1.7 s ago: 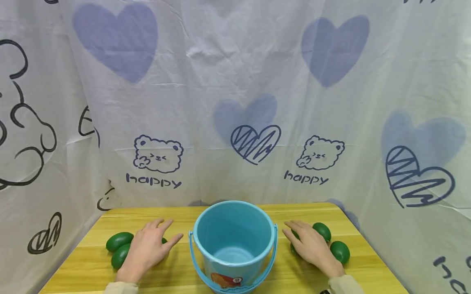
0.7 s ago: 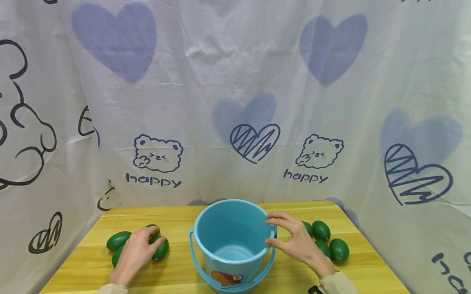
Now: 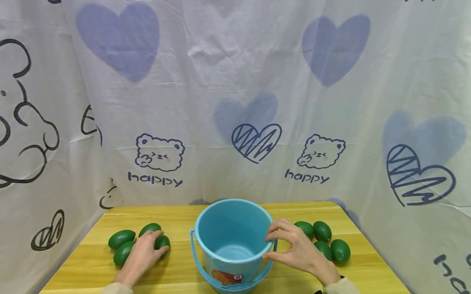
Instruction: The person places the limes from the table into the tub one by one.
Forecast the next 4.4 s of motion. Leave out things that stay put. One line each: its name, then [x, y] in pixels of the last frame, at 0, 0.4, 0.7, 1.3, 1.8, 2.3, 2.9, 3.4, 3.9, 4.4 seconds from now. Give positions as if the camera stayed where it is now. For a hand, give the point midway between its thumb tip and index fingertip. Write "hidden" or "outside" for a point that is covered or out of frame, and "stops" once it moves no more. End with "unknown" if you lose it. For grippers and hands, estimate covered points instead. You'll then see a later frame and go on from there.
green lime: [161, 246] [162, 244] [161, 244] [160, 235] [163, 226] [168, 221] [181, 216] [193, 217] [203, 220] [209, 222]
left hand: [169, 235] [170, 236] [171, 236] [172, 228] [175, 218] [181, 213] [190, 209] [202, 211] [212, 215] [216, 218]

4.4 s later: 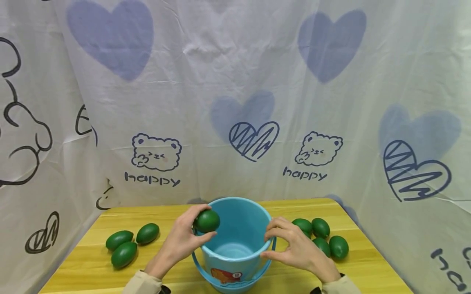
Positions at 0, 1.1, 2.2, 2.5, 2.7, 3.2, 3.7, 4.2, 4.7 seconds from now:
green lime: [207, 221] [247, 254] stops
left hand: [214, 217] [217, 220] [195, 217] [181, 221] [170, 225] [146, 234] [131, 241] [131, 245] [135, 245]

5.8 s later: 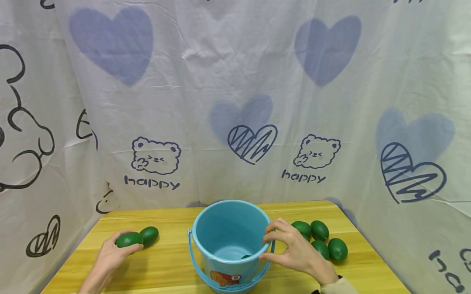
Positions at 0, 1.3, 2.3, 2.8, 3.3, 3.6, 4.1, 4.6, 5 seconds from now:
green lime: [129, 240] [173, 215] [198, 219] [200, 222] [201, 222] [215, 253] stops
left hand: [143, 233] [187, 210] [210, 215] [212, 216] [213, 216] [214, 216] [214, 215] [209, 213] [202, 214]

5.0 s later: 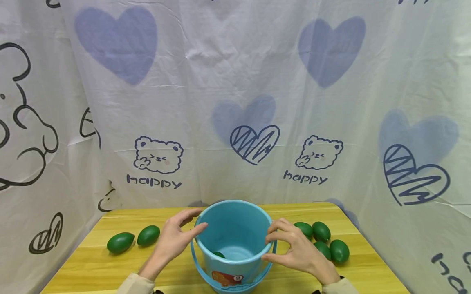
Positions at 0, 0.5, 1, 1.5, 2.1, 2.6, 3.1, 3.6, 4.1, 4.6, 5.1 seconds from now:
green lime: [121, 243] [121, 243] [121, 243] [121, 243] [121, 242] [120, 240] [115, 239] [114, 236] [132, 222] [147, 214] [166, 211]
left hand: [204, 213] [187, 214] [162, 220] [128, 229] [120, 233] [126, 234] [124, 233] [122, 230] [142, 214] [157, 207] [177, 205]

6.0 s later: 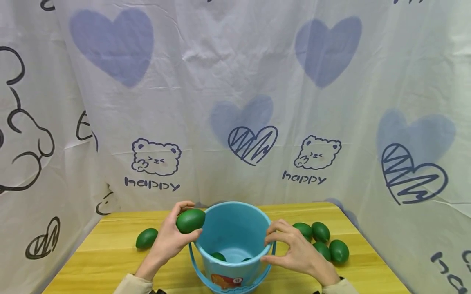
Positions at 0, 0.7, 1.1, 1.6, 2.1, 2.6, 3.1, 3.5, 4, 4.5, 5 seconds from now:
green lime: [191, 220] [208, 227] [245, 254] stops
left hand: [199, 214] [213, 222] [214, 222] [214, 222] [204, 216] [187, 216] [170, 224] [154, 228] [142, 233] [146, 231] [153, 229]

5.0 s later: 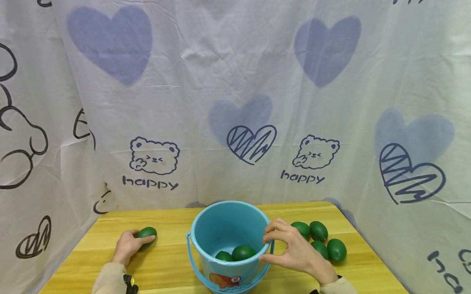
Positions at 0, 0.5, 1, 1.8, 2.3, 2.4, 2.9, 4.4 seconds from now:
green lime: [146, 237] [145, 235] [141, 230] [156, 219] [164, 214] [166, 213] [183, 210] [214, 236]
left hand: [151, 228] [151, 226] [149, 223] [169, 212] [175, 206] [177, 205] [192, 204] [214, 221]

